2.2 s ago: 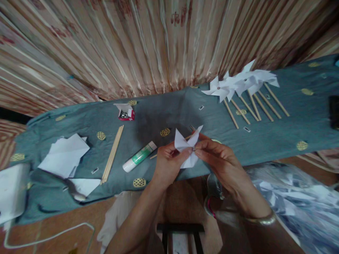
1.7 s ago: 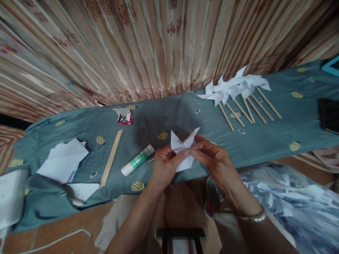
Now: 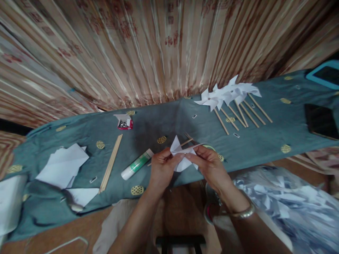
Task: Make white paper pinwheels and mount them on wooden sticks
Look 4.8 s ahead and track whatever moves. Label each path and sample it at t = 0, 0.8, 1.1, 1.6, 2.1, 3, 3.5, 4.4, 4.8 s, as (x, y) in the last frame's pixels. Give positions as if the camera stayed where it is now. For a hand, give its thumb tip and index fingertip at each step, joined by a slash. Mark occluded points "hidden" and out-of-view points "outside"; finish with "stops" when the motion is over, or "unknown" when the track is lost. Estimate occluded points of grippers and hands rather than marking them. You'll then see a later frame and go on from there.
white paper pinwheel: (183, 154) (181, 153) (182, 152) (182, 153) (180, 154) (178, 157) (191, 147) (225, 154) (205, 176)
wooden stick: (170, 151) (170, 151) (170, 151) (170, 151) (170, 151) (170, 151) (170, 151) (175, 151) (183, 170)
left hand: (184, 154)/(182, 158) (186, 153)/(181, 150) (186, 153)/(181, 149) (186, 154)/(181, 149) (184, 154)/(179, 148) (182, 157)/(178, 151) (168, 152)/(169, 150) (185, 148)/(188, 148) (188, 163)/(190, 168)
right hand: (185, 155)/(186, 153) (184, 153)/(184, 152) (182, 154)/(182, 151) (183, 154)/(182, 151) (181, 156)/(179, 151) (180, 157)/(178, 154) (192, 149)/(191, 145) (228, 154)/(221, 150) (211, 176)/(204, 172)

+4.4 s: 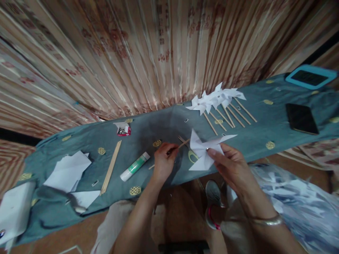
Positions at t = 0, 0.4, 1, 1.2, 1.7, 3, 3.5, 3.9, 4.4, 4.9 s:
white paper pinwheel: (206, 150) (190, 170) (182, 173) (186, 175) (183, 173) (178, 161) (172, 170) (169, 177) stops
wooden stick: (169, 153) (176, 169) (175, 175) (174, 173) (178, 178) (168, 194) (165, 207) (166, 215) (168, 213) (171, 214)
left hand: (177, 149)/(180, 149) (178, 162)/(181, 167) (176, 175)/(178, 174) (175, 175)/(175, 175) (177, 178)/(179, 177) (176, 176)/(177, 170) (174, 189)/(173, 179) (172, 198)/(171, 189) (172, 197)/(173, 189) (173, 200)/(177, 195)
right hand: (208, 151)/(204, 147) (195, 170)/(189, 167) (191, 172)/(181, 167) (192, 174)/(184, 167) (195, 171)/(184, 166) (178, 161)/(180, 163) (173, 171)/(177, 170) (171, 177)/(174, 175) stops

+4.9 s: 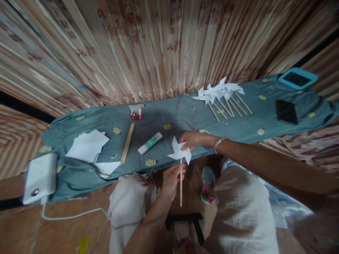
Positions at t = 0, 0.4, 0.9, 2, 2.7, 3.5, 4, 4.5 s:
white paper pinwheel: (180, 151) (180, 151) (179, 151) (185, 116) (176, 106) (184, 107) (195, 114) (193, 112)
wooden stick: (181, 179) (182, 178) (182, 178) (187, 145) (179, 130) (183, 131) (188, 136) (188, 135)
left hand: (185, 165)/(185, 165) (185, 165)/(185, 165) (186, 165)/(186, 165) (191, 132)/(190, 134) (182, 120)/(180, 121) (186, 127)/(183, 127) (192, 133)/(189, 133) (192, 132)/(189, 132)
right hand: (181, 153)/(184, 149) (181, 153)/(184, 149) (179, 154)/(184, 149) (205, 111)/(199, 118) (178, 135)/(178, 139) (197, 119)/(197, 130) (207, 117)/(207, 119) (202, 120)/(202, 124)

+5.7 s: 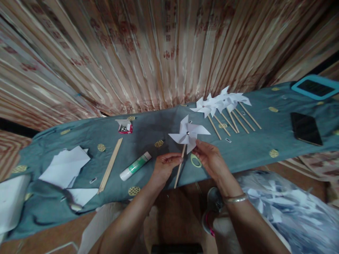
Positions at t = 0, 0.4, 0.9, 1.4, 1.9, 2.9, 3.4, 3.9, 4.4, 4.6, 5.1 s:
white paper pinwheel: (188, 133) (189, 133) (188, 133) (192, 137) (195, 139) (188, 134) (186, 133) (185, 133) (186, 133) (183, 135) (182, 135)
left hand: (186, 159)/(183, 156) (187, 159)/(184, 157) (186, 159)/(184, 157) (188, 163)/(186, 162) (191, 165)/(187, 164) (185, 161)/(183, 159) (184, 159)/(182, 157) (184, 159)/(183, 157) (185, 160)/(183, 157) (186, 159)/(183, 153) (180, 154)/(182, 151)
right hand: (196, 141)/(194, 143) (195, 142)/(194, 144) (192, 143)/(192, 144) (211, 130)/(195, 133) (198, 137)/(197, 135) (201, 137)/(199, 139) (195, 142)/(195, 142) (192, 144)/(192, 145) (194, 143)/(194, 145) (191, 145)/(191, 146) (186, 147)/(187, 149)

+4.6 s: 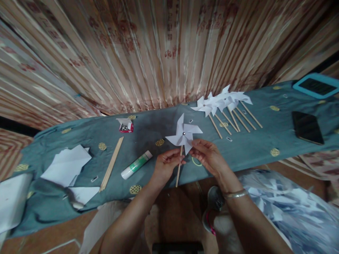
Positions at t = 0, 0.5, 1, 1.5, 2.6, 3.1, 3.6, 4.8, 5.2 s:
white paper pinwheel: (184, 133) (183, 133) (183, 135) (186, 139) (192, 145) (187, 147) (190, 143) (189, 140) (189, 140)
wooden stick: (180, 160) (176, 159) (176, 158) (175, 167) (180, 171) (179, 171) (180, 171) (181, 167) (181, 167)
left hand: (187, 157)/(184, 151) (181, 152)/(183, 150) (184, 152)/(185, 155) (188, 157)/(185, 162) (192, 161)/(189, 168) (192, 160)/(188, 166) (192, 160)/(188, 165) (189, 161)/(187, 160) (190, 161)/(188, 160)
right hand: (192, 143)/(192, 144) (188, 146)/(188, 147) (186, 147)/(187, 148) (203, 135)/(197, 136) (199, 139)/(198, 140) (196, 145)/(195, 143) (198, 144)/(200, 134) (195, 143)/(194, 138) (190, 145)/(190, 142)

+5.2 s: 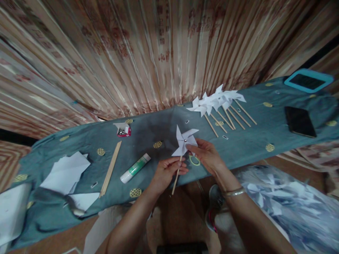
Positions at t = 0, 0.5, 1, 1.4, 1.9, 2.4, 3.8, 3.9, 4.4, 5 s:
white paper pinwheel: (185, 141) (188, 142) (193, 138) (188, 133) (187, 132) (185, 130) (185, 131) (185, 131) (185, 131) (187, 133)
wooden stick: (179, 168) (181, 168) (183, 164) (179, 160) (180, 159) (178, 158) (179, 159) (179, 159) (179, 158) (180, 161)
right hand: (186, 146)/(186, 143) (187, 145)/(188, 143) (195, 139)/(194, 137) (200, 138)/(198, 138) (194, 141)/(194, 141) (196, 140)/(195, 146) (191, 142)/(193, 145) (190, 143)/(192, 146) (191, 142)/(195, 145) (194, 138)/(193, 140)

